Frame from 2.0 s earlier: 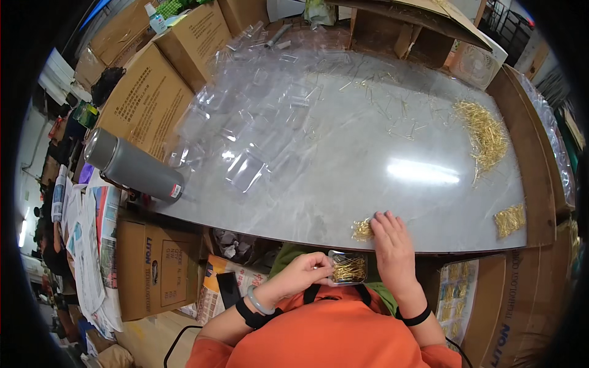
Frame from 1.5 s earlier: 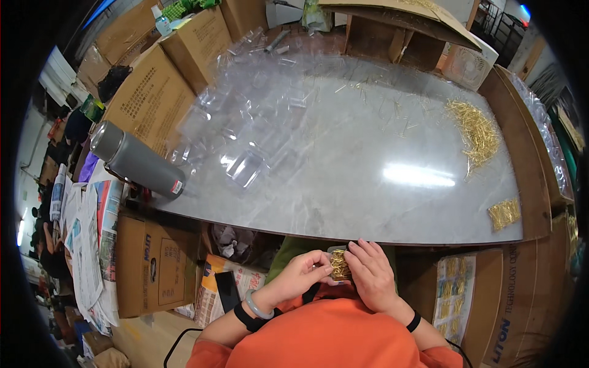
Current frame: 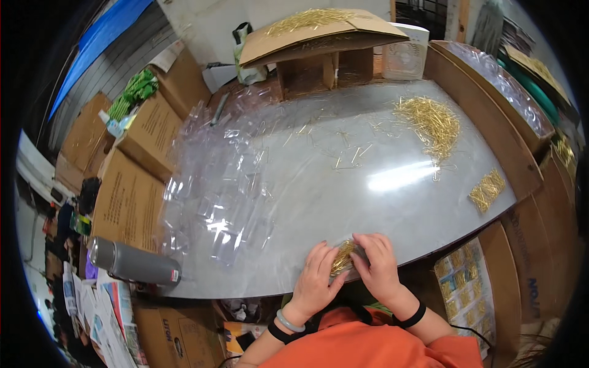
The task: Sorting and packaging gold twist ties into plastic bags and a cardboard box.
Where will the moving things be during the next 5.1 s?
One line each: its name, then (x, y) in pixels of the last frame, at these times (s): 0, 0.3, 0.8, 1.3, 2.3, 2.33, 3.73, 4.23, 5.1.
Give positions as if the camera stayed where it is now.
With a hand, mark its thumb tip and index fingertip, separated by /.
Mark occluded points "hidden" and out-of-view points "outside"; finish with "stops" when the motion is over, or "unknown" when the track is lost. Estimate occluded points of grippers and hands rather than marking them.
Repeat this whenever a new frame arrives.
clear plastic tray of gold twist ties: (343, 259) (344, 258) (340, 258) (341, 260) (344, 251) (343, 252) (344, 250) (465, 214) (473, 212)
left hand: (346, 271)/(335, 248) (345, 271)/(335, 249) (345, 273)/(325, 240) (344, 281)/(315, 238) (320, 272)/(301, 234) (320, 271)/(303, 236) (341, 263)/(335, 237) (344, 266)/(338, 239) (311, 251)/(308, 228)
right hand: (356, 254)/(356, 235) (355, 263)/(355, 245) (347, 271)/(353, 241) (338, 266)/(350, 236) (339, 265)/(341, 239) (340, 264)/(342, 239) (347, 267)/(353, 236) (457, 224)/(476, 211) (387, 265)/(407, 241)

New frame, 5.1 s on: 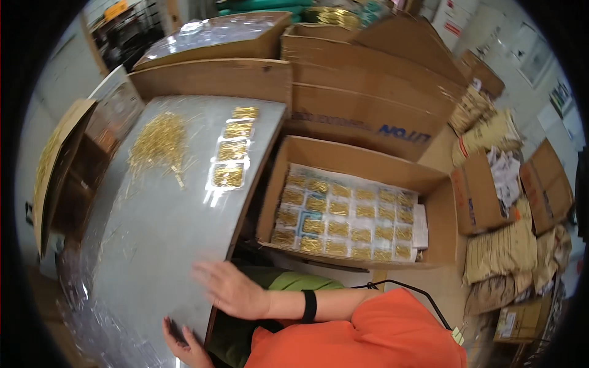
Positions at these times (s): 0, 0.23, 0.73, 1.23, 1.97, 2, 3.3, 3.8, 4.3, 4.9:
clear plastic tray of gold twist ties: (227, 175) (227, 175) (227, 175) (226, 180) (359, 202) (374, 204) (420, 250) stops
left hand: (181, 328)/(163, 317) (177, 329)/(160, 319) (193, 328)/(172, 318) (198, 327)/(178, 317) (188, 331)/(171, 320) (184, 331)/(168, 321) (183, 331)/(165, 327) (192, 341)/(167, 330) (176, 338)/(159, 329) (194, 331)/(176, 320)
right hand: (210, 293)/(194, 269) (215, 288)/(206, 268) (261, 168)/(262, 175) (251, 167)/(252, 171) (367, 190)/(368, 192) (380, 194)/(382, 196) (423, 243)/(420, 245) (420, 249)/(419, 249) (426, 242)/(424, 239) (272, 141)/(272, 148)

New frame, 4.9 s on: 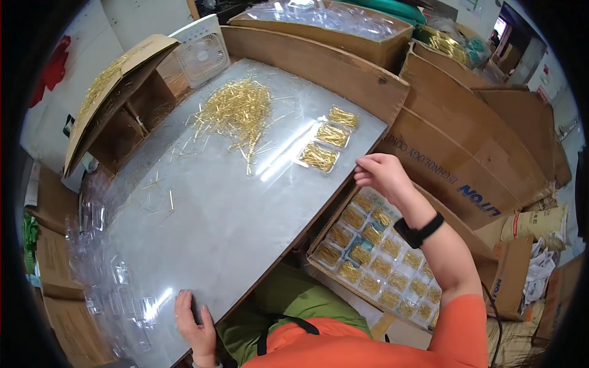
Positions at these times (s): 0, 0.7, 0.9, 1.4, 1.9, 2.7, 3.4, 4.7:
clear plastic tray of gold twist ties: (319, 157) (302, 194) (323, 202) (459, 267) (458, 286) (452, 287) (456, 291) (454, 278)
left hand: (201, 311)/(188, 295) (207, 312)/(193, 297) (206, 311)/(192, 296) (197, 308)/(181, 296) (197, 308)/(184, 296) (189, 316)/(174, 304) (193, 309)/(178, 293) (194, 316)/(183, 304)
right hand: (360, 160)/(356, 166) (329, 186)/(329, 192) (349, 196)/(348, 200) (462, 279)/(459, 280) (455, 298)/(453, 296) (444, 294)/(442, 297) (452, 301)/(453, 299) (455, 281)/(463, 276)

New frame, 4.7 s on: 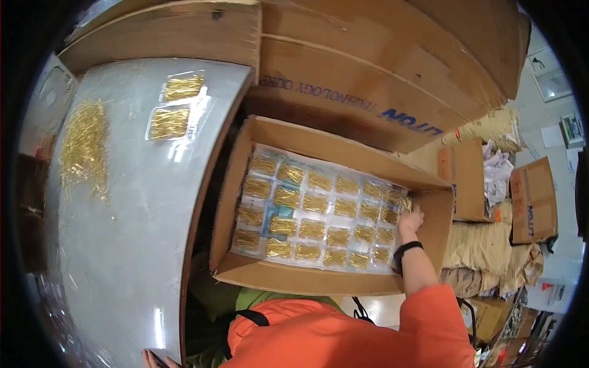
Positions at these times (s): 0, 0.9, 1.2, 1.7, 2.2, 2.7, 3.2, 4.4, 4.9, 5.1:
clear plastic tray of gold twist ties: (405, 206) hidden hidden (405, 237) (405, 237) (405, 237) (404, 236) (403, 235) hidden hidden
clear plastic tray of gold twist ties: (170, 122) (182, 120) (202, 172) (392, 219) (405, 208) (406, 208) (407, 208) (407, 208) hidden hidden
left hand: (166, 356)/(152, 351) (175, 351)/(156, 346) (173, 350)/(156, 344) (159, 351)/(145, 343) (162, 353)/(144, 346) (160, 357)/(141, 347) (161, 355)/(144, 348) (161, 356)/(145, 348) (170, 343)/(157, 342) (171, 367)/(163, 367)
right hand: (407, 211)/(415, 203) (205, 109)/(209, 112) (226, 152)/(227, 156) (396, 207)/(397, 206) (412, 222)/(410, 221) (406, 223)/(406, 222) (401, 234)/(408, 227) (399, 247)/(408, 237) (264, 315)/(264, 311) (232, 331)/(230, 328)

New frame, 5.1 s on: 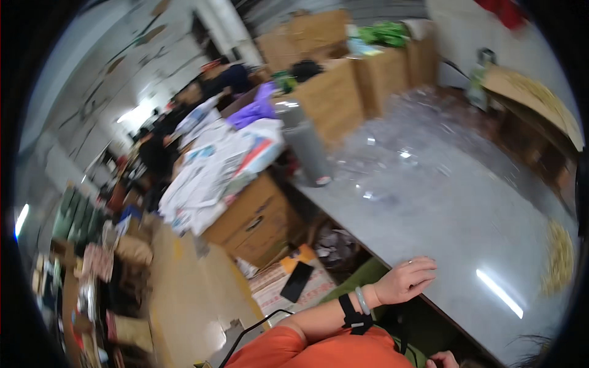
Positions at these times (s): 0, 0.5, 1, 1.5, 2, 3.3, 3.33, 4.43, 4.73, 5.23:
newspaper sheet: (210, 175) (200, 180) (211, 194) (228, 197) (245, 206) (502, 265) (501, 265) (458, 276) (459, 282) (454, 281)
left hand: (423, 281)/(428, 274) (218, 210)/(212, 201) (242, 227)/(240, 213) (308, 259)/(307, 240) (220, 255)/(243, 231) (402, 246)/(412, 223) (402, 245)/(412, 222) (394, 256)/(404, 241) (397, 269)/(407, 253) (395, 277)/(405, 263)
right hand: (429, 361)/(432, 360) (401, 316)/(402, 313) (366, 307)/(368, 303) (246, 240)/(236, 228) (312, 197)/(308, 189) unknown

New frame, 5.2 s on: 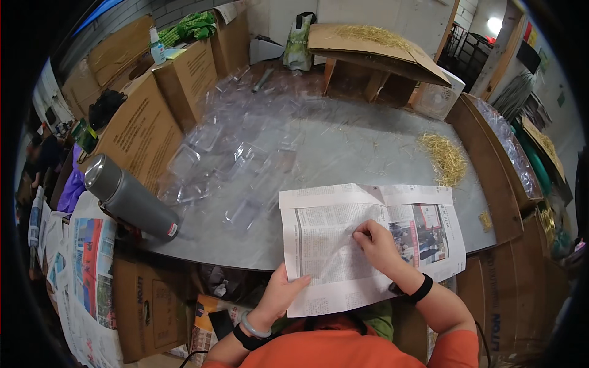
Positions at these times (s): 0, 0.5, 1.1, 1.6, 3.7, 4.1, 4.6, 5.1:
newspaper sheet: (370, 245) (374, 242) (376, 255) (371, 249) (490, 324) (457, 323) (440, 337) (435, 334)
left hand: (309, 276)/(307, 257) (310, 275)/(309, 257) (299, 278)/(299, 262) (292, 281)/(290, 263) (440, 278)/(443, 272) (420, 281)/(421, 273) (406, 281)/(402, 280) (406, 284)/(401, 288)
right hand: (356, 235)/(358, 235) (363, 226)/(363, 226) (497, 235)/(495, 232) (409, 214)/(408, 209) (526, 347)/(526, 352) (482, 344)/(484, 349) (468, 350)/(471, 345) (458, 353)/(460, 352)

